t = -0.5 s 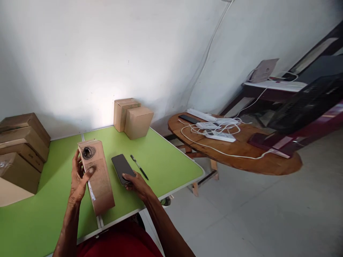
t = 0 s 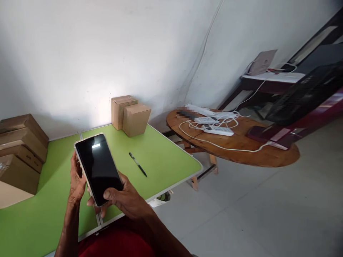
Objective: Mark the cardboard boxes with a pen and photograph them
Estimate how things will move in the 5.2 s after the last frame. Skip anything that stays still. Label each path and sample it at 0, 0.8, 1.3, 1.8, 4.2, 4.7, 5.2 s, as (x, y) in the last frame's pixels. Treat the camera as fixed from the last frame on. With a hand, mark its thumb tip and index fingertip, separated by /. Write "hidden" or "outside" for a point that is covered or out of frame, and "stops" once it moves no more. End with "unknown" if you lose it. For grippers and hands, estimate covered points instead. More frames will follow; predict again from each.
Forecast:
narrow cardboard box with white label: (89, 177) (80, 178) (68, 190) (66, 192) hidden hidden hidden
plain cardboard box: (136, 120) (136, 120) (136, 120) (136, 120) (136, 120) (137, 115) (146, 116)
smartphone: (99, 169) (101, 177) (108, 172) (100, 190) (119, 166) stops
right hand: (99, 196)/(95, 177) (101, 201)/(97, 182) (106, 187)/(104, 178) (101, 212)/(94, 194) (65, 178)/(68, 162) (124, 112)/(130, 106) (168, 109)/(157, 110)

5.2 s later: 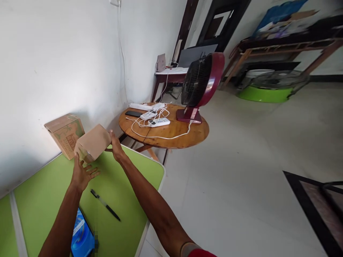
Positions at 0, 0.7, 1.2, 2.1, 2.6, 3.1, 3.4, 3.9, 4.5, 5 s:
plain cardboard box: (93, 143) (67, 186) outside outside outside hidden outside hidden hidden outside
left hand: (77, 150)/(83, 158) (46, 209)/(57, 198) outside unknown
right hand: (113, 128)/(105, 129) (95, 169)/(94, 172) outside outside outside outside outside outside outside outside/(28, 231)

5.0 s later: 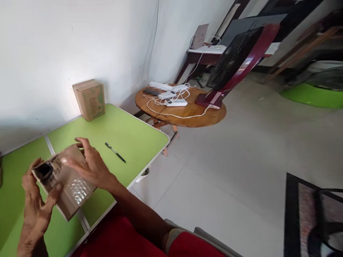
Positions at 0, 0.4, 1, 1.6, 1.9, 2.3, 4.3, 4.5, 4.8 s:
plain cardboard box: (65, 180) (67, 182) (70, 185) (68, 188) (70, 187) (66, 187) hidden (74, 173) (68, 182)
smartphone: (89, 169) (89, 169) (89, 169) (89, 169) (89, 169) (89, 169) (62, 195) (47, 206) (49, 207)
pen: (115, 152) (113, 151) (74, 173) (75, 172) (90, 157) (102, 138) (101, 169) stops
right hand: (62, 160)/(72, 142) (118, 158)/(116, 158) (51, 182)/(58, 178) (47, 187)/(57, 183) (64, 166)/(72, 170) (85, 136)/(85, 141) (70, 230)/(62, 201) (49, 252)/(43, 212) (51, 254)/(42, 218)

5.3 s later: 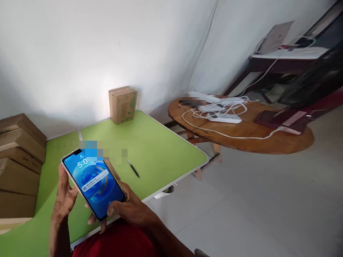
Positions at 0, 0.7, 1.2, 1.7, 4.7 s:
plain cardboard box: (88, 178) (92, 173) (92, 173) (94, 173) hidden
smartphone: (94, 182) (140, 155) (136, 157) (130, 159) (119, 165)
left hand: (81, 177)/(72, 158) (84, 171)/(72, 154) (83, 172)/(72, 155) (84, 172)/(73, 155) (97, 163)/(96, 160)
right hand: (99, 212)/(88, 183) (139, 152)/(140, 157) (136, 163)/(140, 165) (133, 165)/(138, 166) (130, 115)/(133, 114)

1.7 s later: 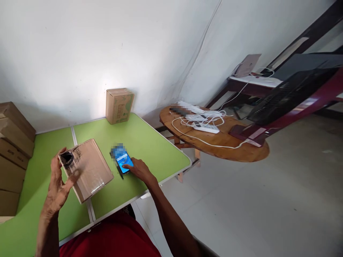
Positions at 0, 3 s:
smartphone: (122, 158) (111, 164)
left hand: (78, 168)/(66, 150) (89, 161)/(89, 157)
right hand: (124, 165)/(129, 166) (126, 116)/(128, 116)

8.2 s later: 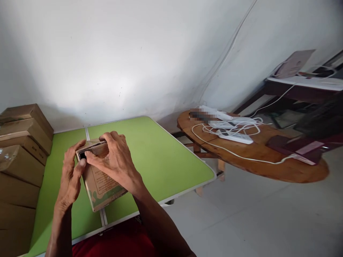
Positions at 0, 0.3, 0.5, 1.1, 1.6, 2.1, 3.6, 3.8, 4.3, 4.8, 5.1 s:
cardboard box with green print: (102, 178) (101, 173) (99, 170) (94, 153) (94, 153) (95, 154) (98, 166) stops
pen: hidden hidden hidden (121, 180) hidden hidden (111, 156) (112, 156) (121, 149) (161, 132) (135, 153)
left hand: (86, 157)/(85, 143) (82, 147)/(86, 142) (86, 148)/(84, 138) (84, 141)/(79, 133) (83, 141)/(79, 134) (83, 143)/(79, 134) (94, 157)/(82, 140) (95, 158)/(83, 140) (94, 157)/(82, 141) stops
right hand: (83, 155)/(96, 144) (80, 147)/(96, 140) (80, 143)/(94, 138) (133, 168)/(134, 168) (120, 175)/(119, 173) (119, 177)/(114, 176) (96, 158)/(92, 155) (96, 158)/(92, 156) (106, 146)/(103, 147) (145, 129)/(139, 133) (136, 159)/(137, 161)

